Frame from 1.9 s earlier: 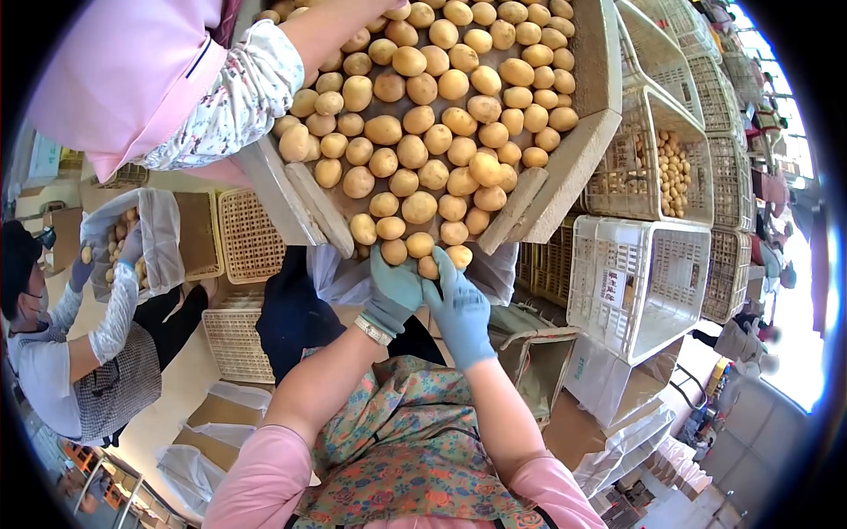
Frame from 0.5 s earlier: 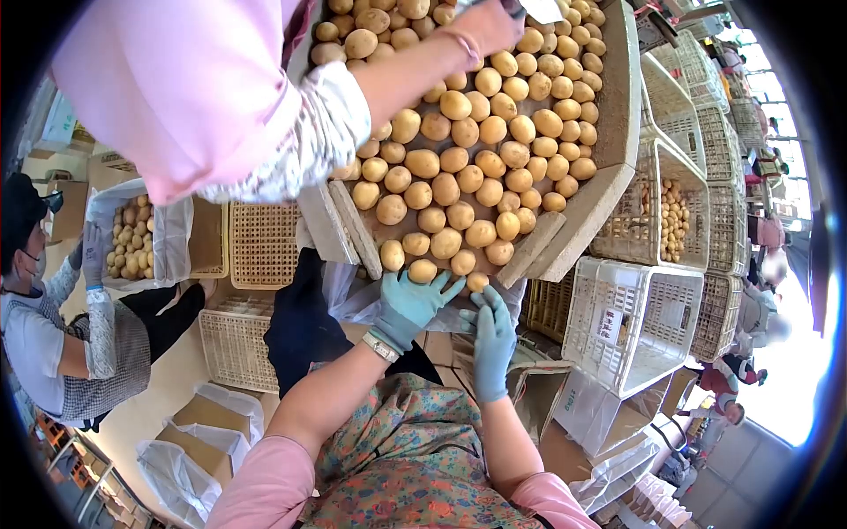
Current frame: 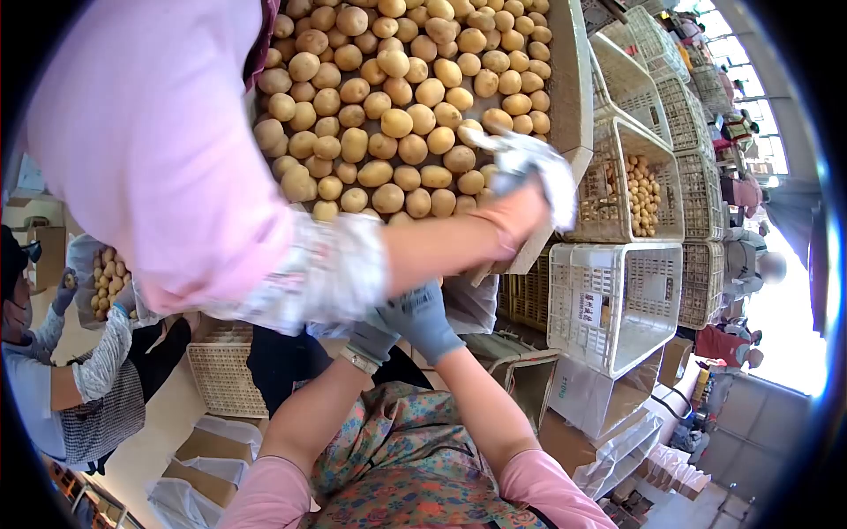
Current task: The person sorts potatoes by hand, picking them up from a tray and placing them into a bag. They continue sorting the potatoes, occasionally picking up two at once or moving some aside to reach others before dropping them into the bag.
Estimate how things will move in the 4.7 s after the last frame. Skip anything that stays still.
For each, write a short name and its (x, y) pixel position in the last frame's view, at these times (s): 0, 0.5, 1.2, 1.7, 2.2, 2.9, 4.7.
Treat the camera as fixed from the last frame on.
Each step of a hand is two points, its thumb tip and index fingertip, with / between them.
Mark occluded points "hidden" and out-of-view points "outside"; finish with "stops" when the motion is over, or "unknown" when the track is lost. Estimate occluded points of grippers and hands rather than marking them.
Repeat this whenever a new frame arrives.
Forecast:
round yellow potato: hidden hidden (422, 301) (397, 319) (448, 355) hidden hidden
left hand: (354, 275)/(390, 255) (362, 266)/(400, 250) (361, 277)/(398, 263) (360, 277)/(400, 264) (362, 268)/(399, 250) (361, 277)/(372, 253) (359, 265)/(396, 243)
right hand: (374, 301)/(380, 258) (454, 188)/(462, 168) (462, 282)/(415, 272) (392, 345)/(404, 283) (443, 358)/(446, 339) (338, 245)/(330, 212) (553, 233)/(572, 210)

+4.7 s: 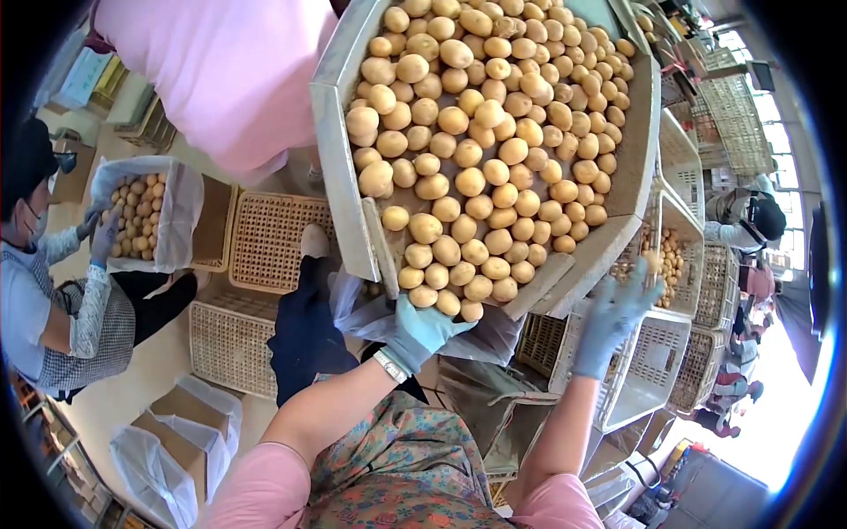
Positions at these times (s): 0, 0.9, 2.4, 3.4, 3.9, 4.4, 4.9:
left hand: (412, 273)/(451, 261) (415, 270)/(455, 260) (408, 281)/(443, 259) (409, 274)/(446, 264) (415, 294)/(444, 271) (410, 276)/(449, 264) (410, 286)/(444, 270)
right hand: (595, 287)/(617, 269) (589, 201)/(590, 186) (427, 198)/(431, 162) (424, 180)/(417, 162) (411, 202)/(420, 177) (654, 284)/(639, 260) (419, 175)/(419, 156)

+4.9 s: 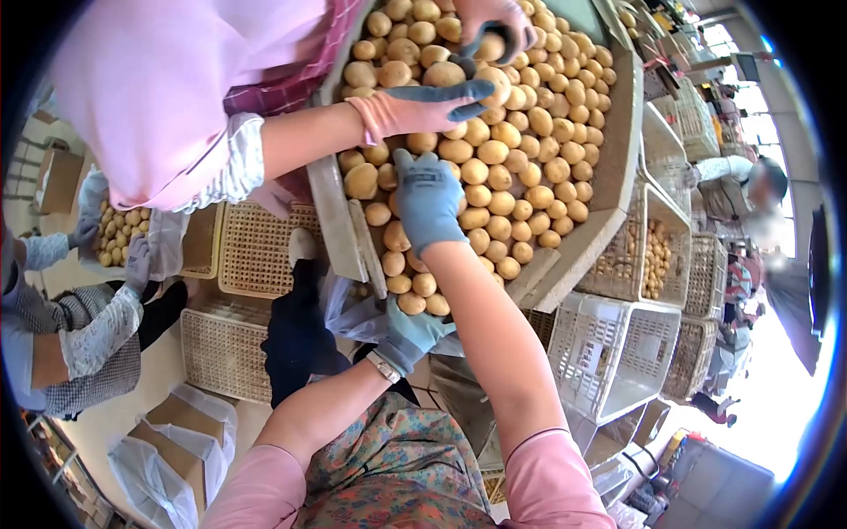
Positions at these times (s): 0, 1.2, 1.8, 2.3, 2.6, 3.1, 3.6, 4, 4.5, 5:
left hand: (397, 287)/(430, 270) (393, 281)/(431, 262) (389, 283)/(416, 271) (403, 289)/(431, 263) (391, 287)/(421, 265) (413, 296)/(417, 277) (398, 285)/(419, 271) (398, 285)/(432, 275) (399, 276)/(435, 265) (410, 291)/(433, 278)
right hand: (403, 178)/(403, 159) (517, 264)/(523, 254) (513, 262)/(529, 246) (419, 318)/(425, 284) (423, 315)/(432, 280) (417, 266)/(450, 228) (422, 299)/(428, 263) (421, 240)/(443, 201) (497, 315)/(499, 293) (421, 261)/(434, 224)

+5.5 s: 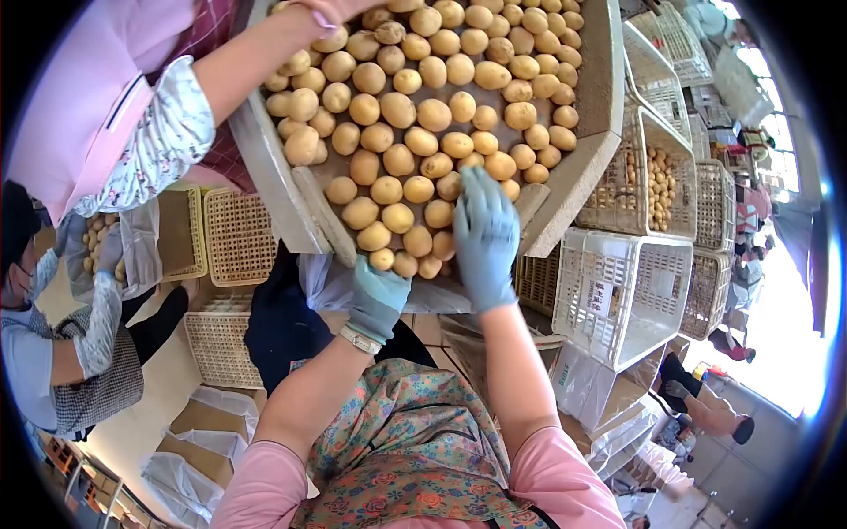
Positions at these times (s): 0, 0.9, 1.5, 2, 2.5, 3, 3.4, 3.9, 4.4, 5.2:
small tan potato: hidden hidden hidden hidden hidden hidden hidden hidden (420, 267) (525, 362)
left hand: (363, 243)/(385, 226) (367, 240)/(403, 220) (364, 248)/(387, 233) (365, 243)/(403, 227) (370, 240)/(413, 222) (372, 240)/(411, 221) (369, 243)/(400, 225) (363, 241)/(409, 225) (375, 262)/(415, 231) (359, 241)/(411, 226)
right hand: (457, 204)/(460, 175) (617, 279)/(625, 272) (417, 246)/(414, 216) (407, 243)/(423, 195) (438, 207)/(436, 174) (562, 186)/(561, 161) (371, 246)/(363, 213) (463, 194)/(490, 169) (461, 259)/(425, 236) (534, 354)/(515, 347)

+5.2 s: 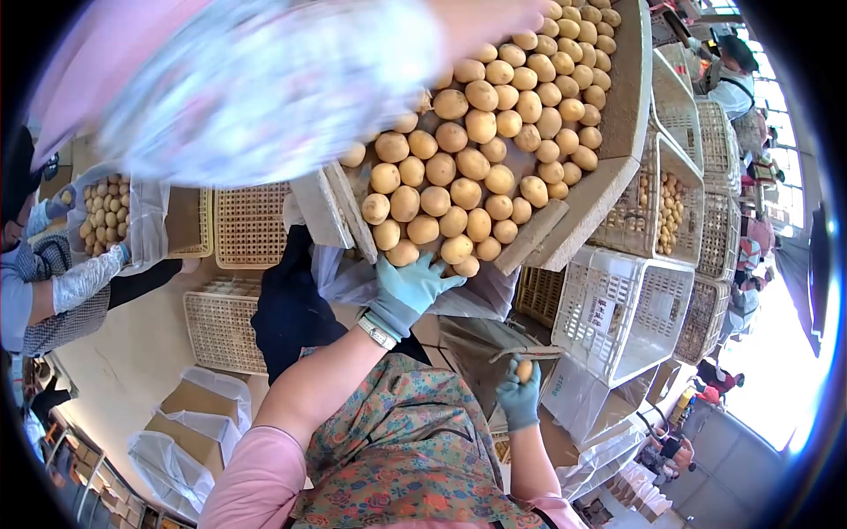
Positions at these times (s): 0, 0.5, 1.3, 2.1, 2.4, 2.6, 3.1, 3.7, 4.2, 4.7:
large oval potato: hidden hidden (403, 290) (436, 189) (360, 146) hidden hidden hidden hidden hidden
blemished potato: (425, 90) (425, 90) (425, 90) (425, 90) (425, 90) (441, 115) (539, 199) hidden hidden hidden
round tan potato: hidden hidden hidden hidden hidden hidden hidden hidden (486, 223) (536, 360)
left hand: (379, 238)/(431, 228) (387, 245)/(425, 224) (380, 274)/(397, 233) (382, 241)/(415, 226) (381, 253)/(416, 229) (378, 241)/(420, 233) (391, 238)/(428, 222) (391, 233)/(430, 221) (393, 235)/(431, 221) (394, 239)/(430, 224)
right hand: (534, 363)/(516, 354) (386, 226)/(364, 193) (411, 321)/(411, 242) (443, 208)/(460, 170) (417, 174)/(418, 151) (390, 119)/(407, 91) (486, 189)/(483, 179) (513, 172)/(535, 142) (498, 241)/(492, 190) (527, 358)/(543, 341)

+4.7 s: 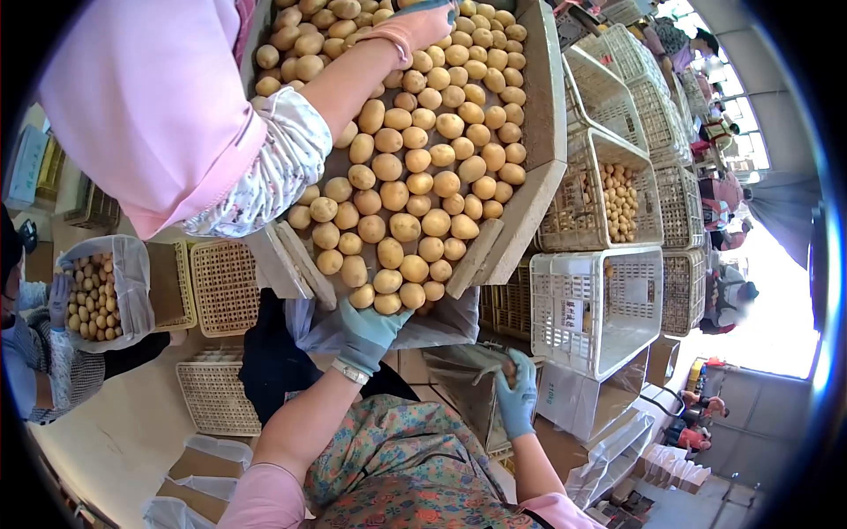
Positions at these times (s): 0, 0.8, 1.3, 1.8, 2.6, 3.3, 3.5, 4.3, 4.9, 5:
pale yellow potato: hidden (182, 387) (182, 387) (182, 387) (199, 395) (272, 410) (336, 435) (372, 445) (658, 152) hidden
left hand: (349, 286)/(380, 267) (344, 286)/(372, 263) (345, 292)/(376, 276) (348, 292)/(390, 281) (307, 294)/(341, 277) (320, 270)/(360, 247) (360, 267)/(403, 248) (376, 260)/(415, 243) (344, 278)/(377, 259) (345, 282)/(374, 265)
right hand: (500, 371)/(511, 352) (439, 229)/(427, 198) (471, 255)/(467, 238) (469, 250)/(470, 233) (200, 413)/(184, 373) (273, 441)/(254, 366) (349, 475)/(312, 383) (388, 504)/(376, 358) (619, 203)/(611, 190) (571, 240)/(559, 223)

